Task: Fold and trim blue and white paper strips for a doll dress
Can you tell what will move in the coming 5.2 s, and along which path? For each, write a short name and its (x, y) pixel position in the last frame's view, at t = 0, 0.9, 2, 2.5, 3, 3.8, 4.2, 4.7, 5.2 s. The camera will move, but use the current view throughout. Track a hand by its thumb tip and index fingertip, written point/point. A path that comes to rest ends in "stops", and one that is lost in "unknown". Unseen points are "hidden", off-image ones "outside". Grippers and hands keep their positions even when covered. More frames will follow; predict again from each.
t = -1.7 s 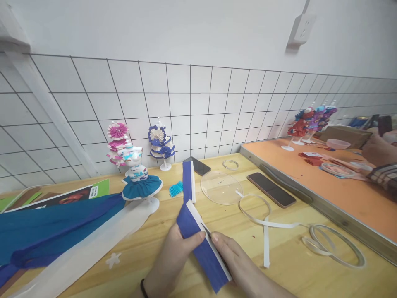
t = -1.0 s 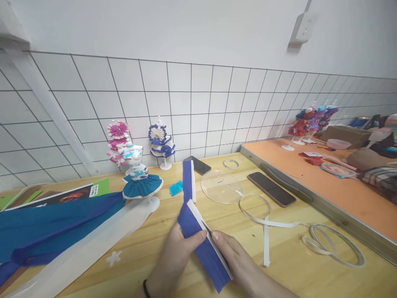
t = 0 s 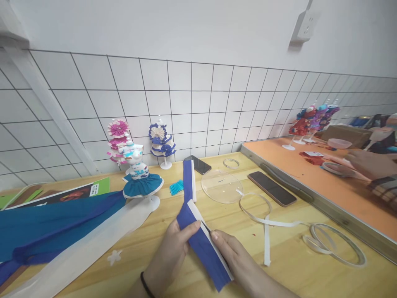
left hand: (202, 222)/(202, 220) (210, 227)/(206, 216) (210, 227)/(206, 217) (212, 227)/(207, 218) (197, 211)/(203, 214) (204, 218)/(202, 209) (207, 221)/(202, 208) (211, 225)/(204, 211) (211, 226)/(205, 211)
right hand: (212, 230)/(203, 248) (214, 228)/(202, 242) (214, 228)/(200, 239) (214, 227)/(202, 243) (211, 236)/(207, 257) (212, 233)/(211, 257) (211, 233)/(203, 250) (214, 231)/(205, 256) (214, 229)/(202, 244)

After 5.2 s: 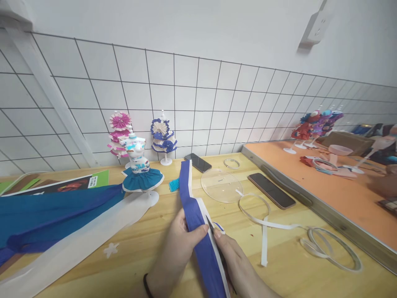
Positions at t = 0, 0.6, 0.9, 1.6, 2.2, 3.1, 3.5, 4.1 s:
right hand: (214, 227)/(200, 241) (213, 226)/(198, 237) (213, 226)/(199, 237) (213, 225)/(198, 233) (213, 226)/(198, 236) (213, 227)/(198, 236) (213, 226)/(198, 235) (213, 227)/(200, 238)

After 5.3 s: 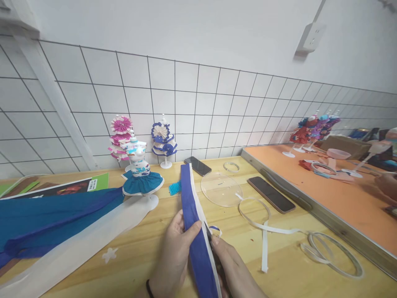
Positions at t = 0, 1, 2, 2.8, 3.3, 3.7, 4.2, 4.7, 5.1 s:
blue paper strip with white edge: (197, 237) (198, 241) (199, 242) (199, 242) (196, 235) (196, 236) (186, 236) (173, 224) (169, 221)
thread snips: (209, 234) (209, 234) (209, 233) (209, 234) (209, 235) (208, 236) (205, 252) (222, 245) (225, 240)
left hand: (204, 220)/(201, 209) (206, 220)/(201, 209) (207, 223)/(202, 211) (205, 223)/(201, 212) (200, 216)/(203, 210) (201, 215)/(206, 219) (193, 208)/(195, 203) (173, 192)/(174, 185) (166, 191)/(165, 184)
right hand: (212, 235)/(201, 251) (210, 234)/(195, 240) (211, 232)/(194, 235) (209, 232)/(195, 242) (208, 234)/(202, 251) (208, 234)/(204, 254) (209, 249)/(204, 272) (218, 222)/(205, 233) (218, 215)/(216, 241)

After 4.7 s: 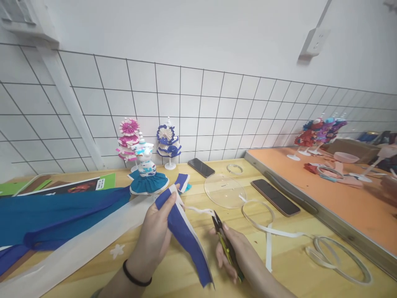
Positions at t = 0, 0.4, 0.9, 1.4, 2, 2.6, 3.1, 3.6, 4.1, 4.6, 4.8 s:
blue paper strip with white edge: (179, 222) (175, 219) (180, 225) (198, 240) (200, 242) (197, 237) (200, 243) (198, 230) stops
thread snips: (226, 244) (229, 239) (246, 212) (230, 231) (231, 224) (216, 236) (214, 235) (213, 231) stops
left hand: (179, 191)/(179, 185) (172, 191)/(171, 184) (180, 198)/(180, 193) (209, 223)/(208, 223) (207, 225)/(204, 220) (200, 219)/(196, 209) (206, 226)/(203, 215) (211, 230)/(206, 220) (213, 230)/(207, 221) stops
right hand: (222, 222)/(209, 233) (222, 215)/(220, 240) (233, 205)/(234, 211) (216, 234)/(223, 239) (221, 224)/(220, 227) (219, 230)/(222, 248) (216, 228)/(219, 249) (215, 230)/(214, 250) (215, 229)/(209, 242) stops

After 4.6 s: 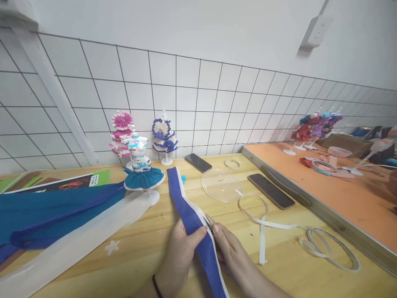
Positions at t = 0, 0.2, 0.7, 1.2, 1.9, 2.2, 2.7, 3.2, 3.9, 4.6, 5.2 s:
blue paper strip with white edge: (195, 225) (195, 225) (195, 226) (196, 231) (196, 227) (196, 227) (199, 236) (200, 236) (201, 239) (202, 236) (198, 233)
left hand: (209, 226)/(204, 216) (208, 225)/(204, 218) (208, 226)/(204, 218) (206, 222)/(203, 216) (208, 225)/(204, 216) (207, 226)/(203, 216) (205, 223)/(202, 213) (207, 223)/(202, 212) (208, 224)/(203, 214) (209, 224)/(204, 213) (203, 218)/(200, 209)

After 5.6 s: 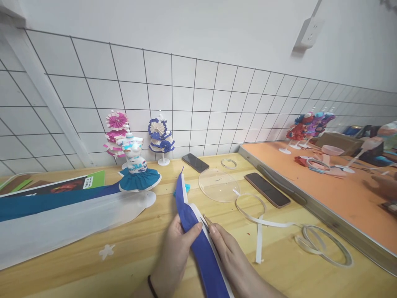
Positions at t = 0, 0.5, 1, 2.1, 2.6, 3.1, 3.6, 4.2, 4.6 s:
right hand: (209, 223)/(199, 232) (208, 224)/(200, 234) (206, 226)/(198, 236) (209, 224)/(201, 237) (206, 226)/(202, 241) (207, 226)/(201, 240) (209, 225)/(200, 235) (209, 224)/(197, 227) (207, 226)/(202, 240)

